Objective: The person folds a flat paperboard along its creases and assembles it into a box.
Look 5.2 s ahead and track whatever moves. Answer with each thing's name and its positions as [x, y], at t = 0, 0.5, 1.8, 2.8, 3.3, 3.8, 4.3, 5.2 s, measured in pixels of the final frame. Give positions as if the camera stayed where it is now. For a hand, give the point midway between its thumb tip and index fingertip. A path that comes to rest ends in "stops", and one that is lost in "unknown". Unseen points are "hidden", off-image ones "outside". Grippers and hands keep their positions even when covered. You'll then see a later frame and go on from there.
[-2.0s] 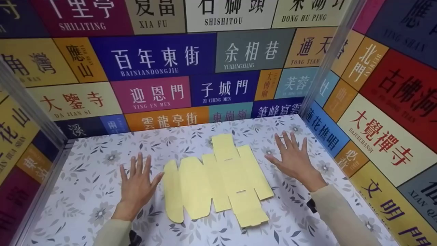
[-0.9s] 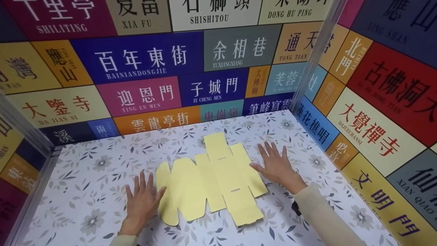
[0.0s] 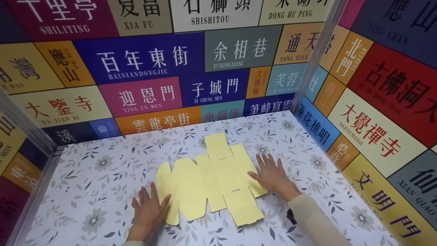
yellow paperboard box blank: [211, 181] [211, 181] [211, 181] [213, 184] [217, 184] [218, 179] [219, 175] [216, 168]
left hand: [165, 185] [166, 187] [168, 186] [165, 190] [167, 195] [173, 199] [186, 206] [201, 211]
right hand: [258, 160] [257, 167] [255, 168] [258, 162] [259, 155] [257, 146] [253, 136] [243, 125]

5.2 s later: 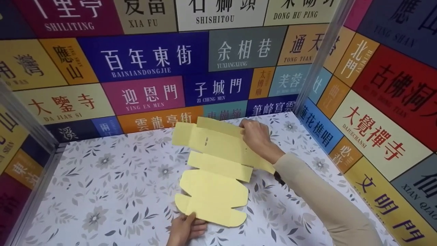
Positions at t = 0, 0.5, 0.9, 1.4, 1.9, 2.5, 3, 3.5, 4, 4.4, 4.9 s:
left hand: [202, 211] [209, 214] [214, 213] [214, 215] [214, 215] [215, 194] [217, 195] [217, 186] [217, 183] stops
right hand: [246, 126] [239, 123] [234, 121] [228, 123] [226, 125] [225, 125] [225, 125] [225, 127] [227, 131] stops

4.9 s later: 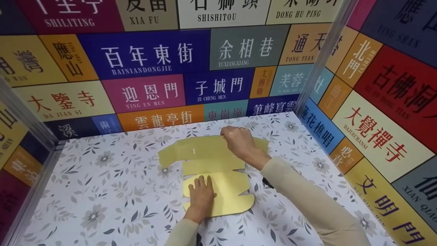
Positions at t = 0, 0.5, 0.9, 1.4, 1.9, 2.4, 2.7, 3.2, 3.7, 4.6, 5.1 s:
left hand: [217, 182] [219, 177] [217, 177] [216, 177] [216, 177] [216, 177] [216, 177] [216, 177] [216, 178] [216, 183] [194, 172]
right hand: [228, 132] [226, 134] [226, 141] [229, 145] [228, 146] [227, 152] [226, 154] [222, 155] stops

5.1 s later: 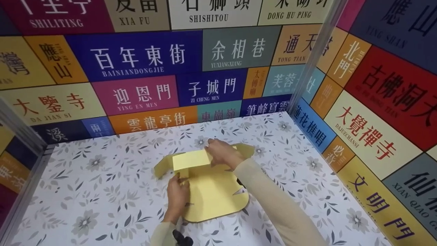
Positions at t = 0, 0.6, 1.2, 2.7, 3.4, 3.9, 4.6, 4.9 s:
left hand: [188, 174] [182, 166] [188, 166] [184, 169] [179, 171] [180, 170] [189, 166] [191, 166]

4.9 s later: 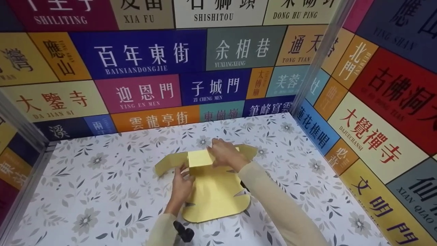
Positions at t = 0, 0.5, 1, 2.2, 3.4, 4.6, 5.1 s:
left hand: [193, 166] [191, 166] [171, 174] [176, 178] [189, 181] [192, 173] [196, 172]

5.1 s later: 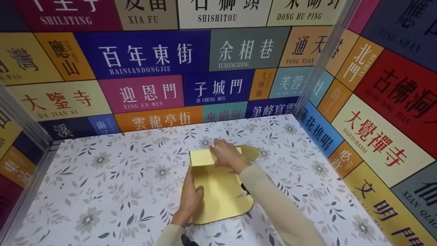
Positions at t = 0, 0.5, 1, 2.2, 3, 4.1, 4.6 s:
left hand: [198, 172] [194, 166] [197, 163] [198, 163] [195, 158] [196, 159] [213, 152]

